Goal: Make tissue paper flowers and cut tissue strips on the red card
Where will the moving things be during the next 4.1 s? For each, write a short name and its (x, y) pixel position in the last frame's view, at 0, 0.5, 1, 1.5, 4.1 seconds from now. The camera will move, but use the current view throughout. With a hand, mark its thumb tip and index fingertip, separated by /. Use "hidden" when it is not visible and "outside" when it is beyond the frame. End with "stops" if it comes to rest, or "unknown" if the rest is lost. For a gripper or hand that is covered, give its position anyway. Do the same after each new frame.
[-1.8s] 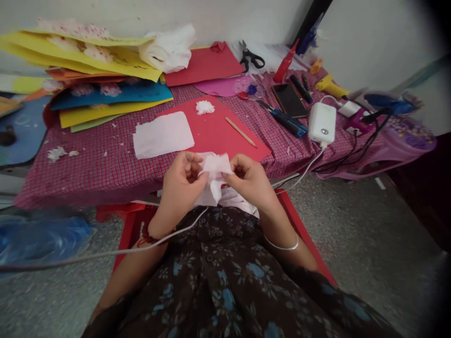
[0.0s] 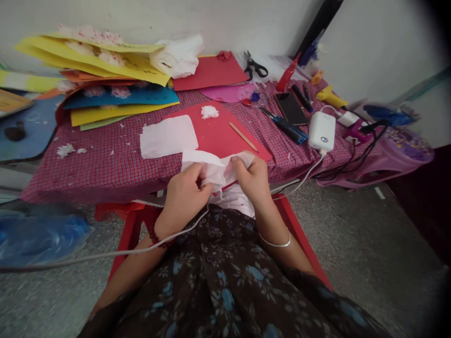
thin white tissue ply: (207, 170) (209, 167) (198, 154) (200, 189) (174, 142)
thin white tissue ply: (222, 169) (225, 166) (220, 156) (207, 178) (221, 135)
left hand: (205, 184)/(202, 183) (201, 170)/(199, 180) (204, 158)/(199, 173) (206, 181)/(214, 143) (157, 154)/(156, 133)
right hand: (233, 158)/(237, 171) (232, 158)/(235, 158) (232, 206)/(204, 187) (216, 178)/(218, 183) (263, 128)/(255, 135)

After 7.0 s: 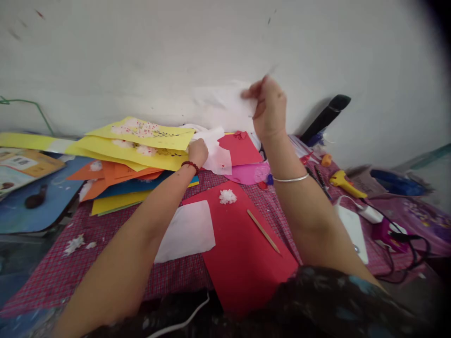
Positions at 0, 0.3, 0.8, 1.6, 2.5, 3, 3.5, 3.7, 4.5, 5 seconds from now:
thin white tissue ply: (225, 101) (229, 151) (222, 160) stops
rectangular white tissue sheet: (186, 231) (186, 231) (186, 231) (185, 224) (210, 267) (195, 273) outside outside (216, 322) (205, 318)
pointed wooden craft stick: (264, 231) (264, 231) (264, 231) (264, 231) (264, 231) (257, 222) (277, 262) (260, 297) (315, 318) (303, 321)
right hand: (262, 74)/(246, 97) (233, 144)/(235, 154) (236, 159)/(234, 159) (236, 255)/(231, 255) (236, 300)/(241, 301) (267, 233)/(266, 232) (255, 283)/(248, 274) outside/(226, 319) (263, 315)/(262, 303) (252, 316)/(254, 308)

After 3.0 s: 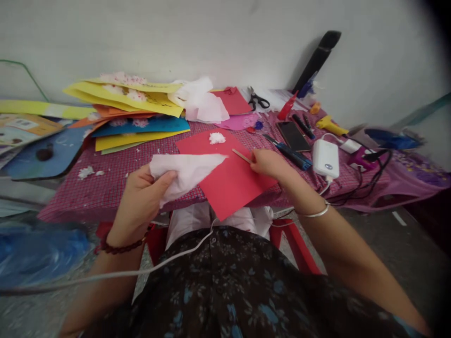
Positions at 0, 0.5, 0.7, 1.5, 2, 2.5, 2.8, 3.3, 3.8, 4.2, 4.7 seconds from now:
rectangular white tissue sheet: (185, 173) (200, 219) (200, 224) (202, 198) (194, 198) (207, 209) (207, 213) (208, 216) (208, 222) (206, 229) (206, 230)
pointed wooden craft stick: (244, 158) (250, 156) (235, 177) (273, 174) (266, 183) (254, 198) (253, 199) (256, 202) (266, 180) (268, 185) (269, 184)
left hand: (181, 172)/(179, 167) (212, 202)/(209, 205) (214, 208)/(212, 211) (178, 195)/(164, 197) (170, 175)/(168, 172) (212, 200)/(212, 190) (208, 198)/(207, 201) (211, 201)/(211, 204) (217, 204)/(218, 210) (217, 205)/(214, 214) (219, 207)/(219, 214)
right hand: (253, 166)/(252, 165) (233, 174)/(228, 172) (213, 207)/(209, 194) (234, 178)/(237, 185) (227, 186)/(231, 188) (216, 196)/(215, 199) (216, 197)/(214, 199) (215, 199)/(216, 202) (252, 180)/(240, 182) (250, 188)/(241, 192) (250, 187)/(241, 191)

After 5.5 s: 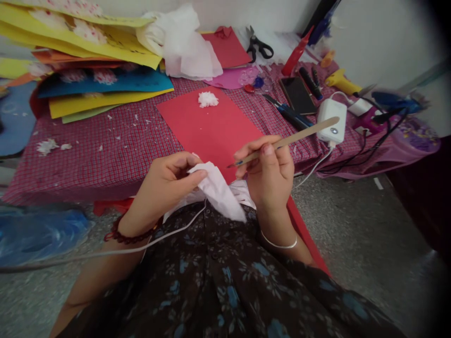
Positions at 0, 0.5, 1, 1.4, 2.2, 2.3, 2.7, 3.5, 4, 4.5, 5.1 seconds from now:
rectangular white tissue sheet: (217, 190) (205, 176) (192, 181) (202, 183) (170, 219) (174, 233) (174, 224) (186, 179) (189, 194) (205, 179) (208, 180)
pointed wooden craft stick: (283, 143) (275, 148) (258, 160) (263, 180) (276, 168) (268, 163) (266, 187) (257, 168) (263, 187) (281, 181) (273, 184)
left hand: (208, 171)/(206, 174) (184, 162)/(172, 158) (185, 192)/(184, 154) (196, 180)/(204, 183) unknown
right hand: (262, 145)/(249, 149) (235, 183)/(232, 173) (215, 175)/(220, 179) (215, 181)/(210, 186) (200, 165)/(204, 169) (189, 169)/(192, 172) (186, 187)/(183, 194) (210, 161)/(207, 151) (193, 189)/(212, 191) (215, 168)/(223, 174) (212, 170)/(217, 172)

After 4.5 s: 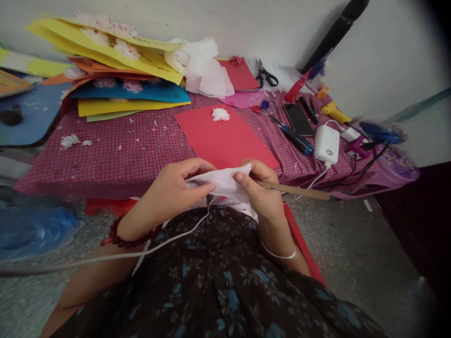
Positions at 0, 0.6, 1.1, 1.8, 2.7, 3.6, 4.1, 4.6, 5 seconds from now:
rectangular white tissue sheet: (222, 183) (224, 185) (222, 198) (225, 207) (221, 202) (222, 201) (222, 199) stops
pointed wooden craft stick: (290, 190) (283, 192) (317, 163) (293, 165) (293, 166) (293, 170) (295, 171) (295, 171) (291, 171)
left hand: (213, 186)/(217, 180) (206, 180)/(211, 183) (222, 190)/(227, 186) (227, 198)/(233, 198) (221, 190)/(228, 196) (221, 192)/(222, 201) (221, 191)/(224, 200) (220, 190)/(225, 198) (217, 190)/(222, 197)
right hand: (233, 175)/(237, 181) (229, 176)/(231, 178) (283, 161)/(282, 159) (258, 174)/(246, 178) (258, 177)/(246, 179) (251, 179)/(241, 181) (254, 180)/(244, 181) (255, 180)/(243, 182) (248, 181)/(238, 184)

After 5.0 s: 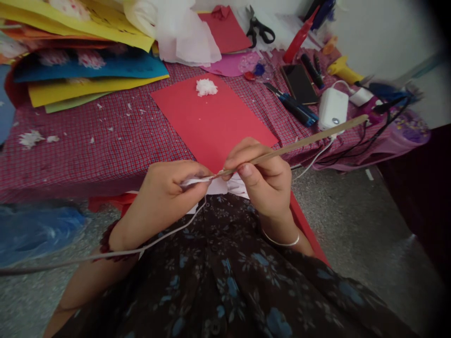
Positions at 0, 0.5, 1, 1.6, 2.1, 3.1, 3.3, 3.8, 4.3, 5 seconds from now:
rectangular white tissue sheet: (208, 186) (204, 182) (188, 169) (202, 149) (197, 144) (201, 143) (197, 144) (192, 139) (192, 151) (196, 153)
pointed wooden craft stick: (289, 148) (278, 147) (250, 140) (261, 137) (259, 140) (259, 136) (255, 135) (267, 122) (229, 144) hidden
left hand: (204, 179)/(211, 187) (201, 180)/(200, 185) (171, 155)/(171, 124) (210, 163)/(213, 164) (205, 163)/(205, 169) (202, 150)/(199, 155) (211, 151)/(202, 157) (186, 153)/(180, 144) (196, 151)/(189, 155) (172, 155)/(180, 150)
right hand: (235, 167)/(222, 171) (224, 175)/(210, 181) (229, 148)/(220, 154) (236, 139)/(224, 144) (223, 151)/(212, 151) (231, 140)/(224, 141) (225, 142)/(219, 142) (237, 126)/(229, 128) (224, 133)/(222, 124) (224, 138)/(218, 129)

